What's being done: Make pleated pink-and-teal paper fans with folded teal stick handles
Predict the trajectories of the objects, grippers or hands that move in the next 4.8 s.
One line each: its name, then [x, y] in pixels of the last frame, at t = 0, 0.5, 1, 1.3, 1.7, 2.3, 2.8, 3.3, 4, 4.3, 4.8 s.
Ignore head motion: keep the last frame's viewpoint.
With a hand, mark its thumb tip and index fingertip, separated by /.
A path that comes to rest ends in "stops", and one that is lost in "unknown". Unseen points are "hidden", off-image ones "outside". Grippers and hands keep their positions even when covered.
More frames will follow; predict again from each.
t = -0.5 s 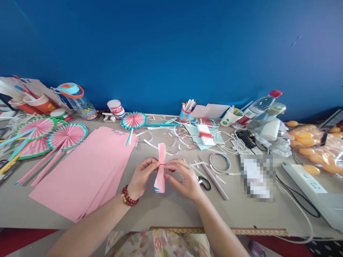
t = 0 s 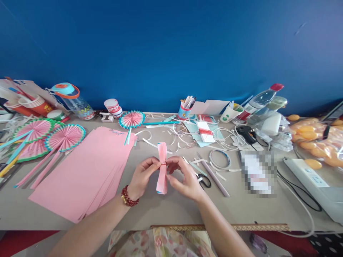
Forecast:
pleated pink-and-teal paper fan: [162, 166] [163, 168] [164, 167] [164, 167] [165, 168] [168, 169] [169, 170] [168, 171] [168, 172] stops
left hand: [161, 162]/[161, 168] [161, 163]/[161, 169] [162, 164]/[163, 170] [162, 164]/[163, 169] [163, 165]/[164, 170] [162, 166]/[164, 166] [162, 171]/[165, 165] stops
right hand: [168, 175]/[166, 163] [168, 173]/[167, 164] [170, 170]/[168, 163] [169, 170]/[167, 163] [169, 170]/[168, 166] [169, 168]/[169, 167] [170, 168]/[169, 167] [169, 170]/[168, 168] [170, 170]/[170, 169] [170, 170]/[170, 170] [170, 171]/[169, 173]

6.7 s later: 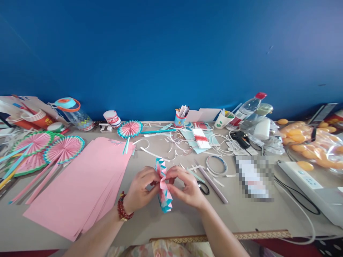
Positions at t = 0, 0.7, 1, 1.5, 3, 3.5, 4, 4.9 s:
pleated pink-and-teal paper fan: [163, 184] [164, 184] [164, 185] [163, 187] [150, 182] [151, 181] [159, 178] [160, 172]
left hand: [163, 183]/[162, 185] [160, 184]/[164, 186] [159, 184]/[163, 185] [159, 187]/[163, 188] [137, 165]/[139, 170] [140, 164]/[140, 164] [148, 164]/[149, 162] [148, 161]/[148, 157]
right hand: [167, 186]/[164, 180] [167, 183]/[165, 183] [169, 182]/[167, 185] [167, 184]/[166, 189] [170, 174]/[169, 165] [167, 177]/[164, 172] [169, 172]/[170, 168] [169, 168]/[171, 166]

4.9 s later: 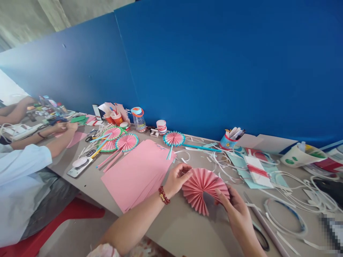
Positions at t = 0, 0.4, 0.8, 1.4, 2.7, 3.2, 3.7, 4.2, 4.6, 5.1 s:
pleated pink-and-teal paper fan: [204, 190] [204, 189] [203, 188] [207, 185] [215, 190] stops
left hand: [193, 173]/[192, 169] [192, 172]/[192, 169] [192, 171]/[192, 168] [192, 172]/[197, 171] [202, 186]/[202, 181] stops
right hand: [216, 190]/[216, 189] [217, 190]/[216, 188] [215, 189]/[214, 188] [224, 187]/[222, 188] [220, 191]/[216, 185] [218, 190]/[214, 181] [213, 192]/[212, 183] [213, 191]/[214, 180] [213, 191]/[213, 181] [214, 191]/[212, 183]

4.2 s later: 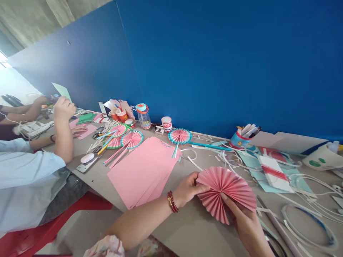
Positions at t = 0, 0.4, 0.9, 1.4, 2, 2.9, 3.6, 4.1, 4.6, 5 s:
pleated pink-and-teal paper fan: [223, 192] [223, 192] [223, 192] [221, 189] [224, 194] [214, 196] [200, 188] [207, 193] stops
left hand: [211, 188]/[208, 180] [211, 188]/[208, 181] [212, 188]/[208, 181] [209, 183]/[207, 177] [215, 193]/[214, 183] [215, 196]/[214, 180] [205, 186]/[211, 183] [209, 190]/[209, 188] [211, 192]/[211, 190] [210, 191]/[211, 190]
right hand: [222, 194]/[223, 181] [222, 194]/[222, 182] [223, 194]/[221, 185] [232, 194]/[224, 195] [225, 196]/[220, 190] [220, 198]/[217, 192] [225, 197]/[221, 189] [233, 199]/[232, 193] [235, 197]/[231, 199] [230, 200]/[225, 198]

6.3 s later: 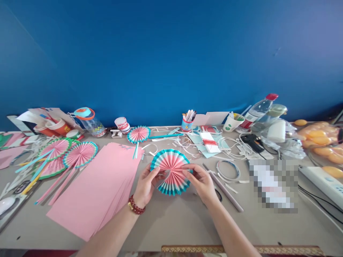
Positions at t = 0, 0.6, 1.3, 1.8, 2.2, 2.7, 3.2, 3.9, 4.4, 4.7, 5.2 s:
pleated pink-and-teal paper fan: [170, 171] [176, 176] [175, 170] [168, 161] [168, 164] [171, 167] [173, 167] [166, 166] stops
left hand: [159, 166]/[160, 165] [162, 170]/[163, 169] [158, 164]/[159, 165] [164, 167]/[164, 166] [159, 164]/[159, 165] [156, 168]/[159, 169] [149, 170]/[156, 168] [168, 178]/[168, 173] [167, 177]/[164, 170] stops
right hand: [185, 170]/[182, 169] [185, 159]/[183, 158] [186, 156]/[186, 158] [183, 167]/[179, 159] [181, 165]/[177, 165] [185, 165]/[181, 164] [186, 166]/[181, 162] [192, 170]/[193, 163] [188, 184]/[179, 179] [183, 184]/[179, 181] [182, 181]/[179, 181]

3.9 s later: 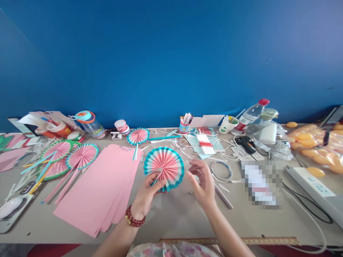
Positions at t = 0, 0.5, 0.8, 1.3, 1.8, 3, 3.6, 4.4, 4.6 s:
pleated pink-and-teal paper fan: [163, 168] [161, 168] [161, 169] [161, 169] [158, 168] [155, 165] stops
black-handled scissors: [207, 192] [207, 192] [207, 192] [207, 192] [199, 185] [186, 192] [186, 189] stops
left hand: [165, 180]/[165, 175] [164, 179]/[161, 173] [165, 181]/[163, 173] [165, 181]/[163, 173] [162, 180]/[159, 172] [161, 176]/[160, 169] [162, 178]/[159, 170] [162, 176]/[157, 167] [162, 177]/[158, 168]
right hand: [187, 173]/[188, 166] [183, 185]/[175, 181] [179, 186]/[174, 183] [178, 183]/[175, 183] [200, 191]/[198, 188] [194, 202]/[193, 196] [193, 199]/[192, 194] stops

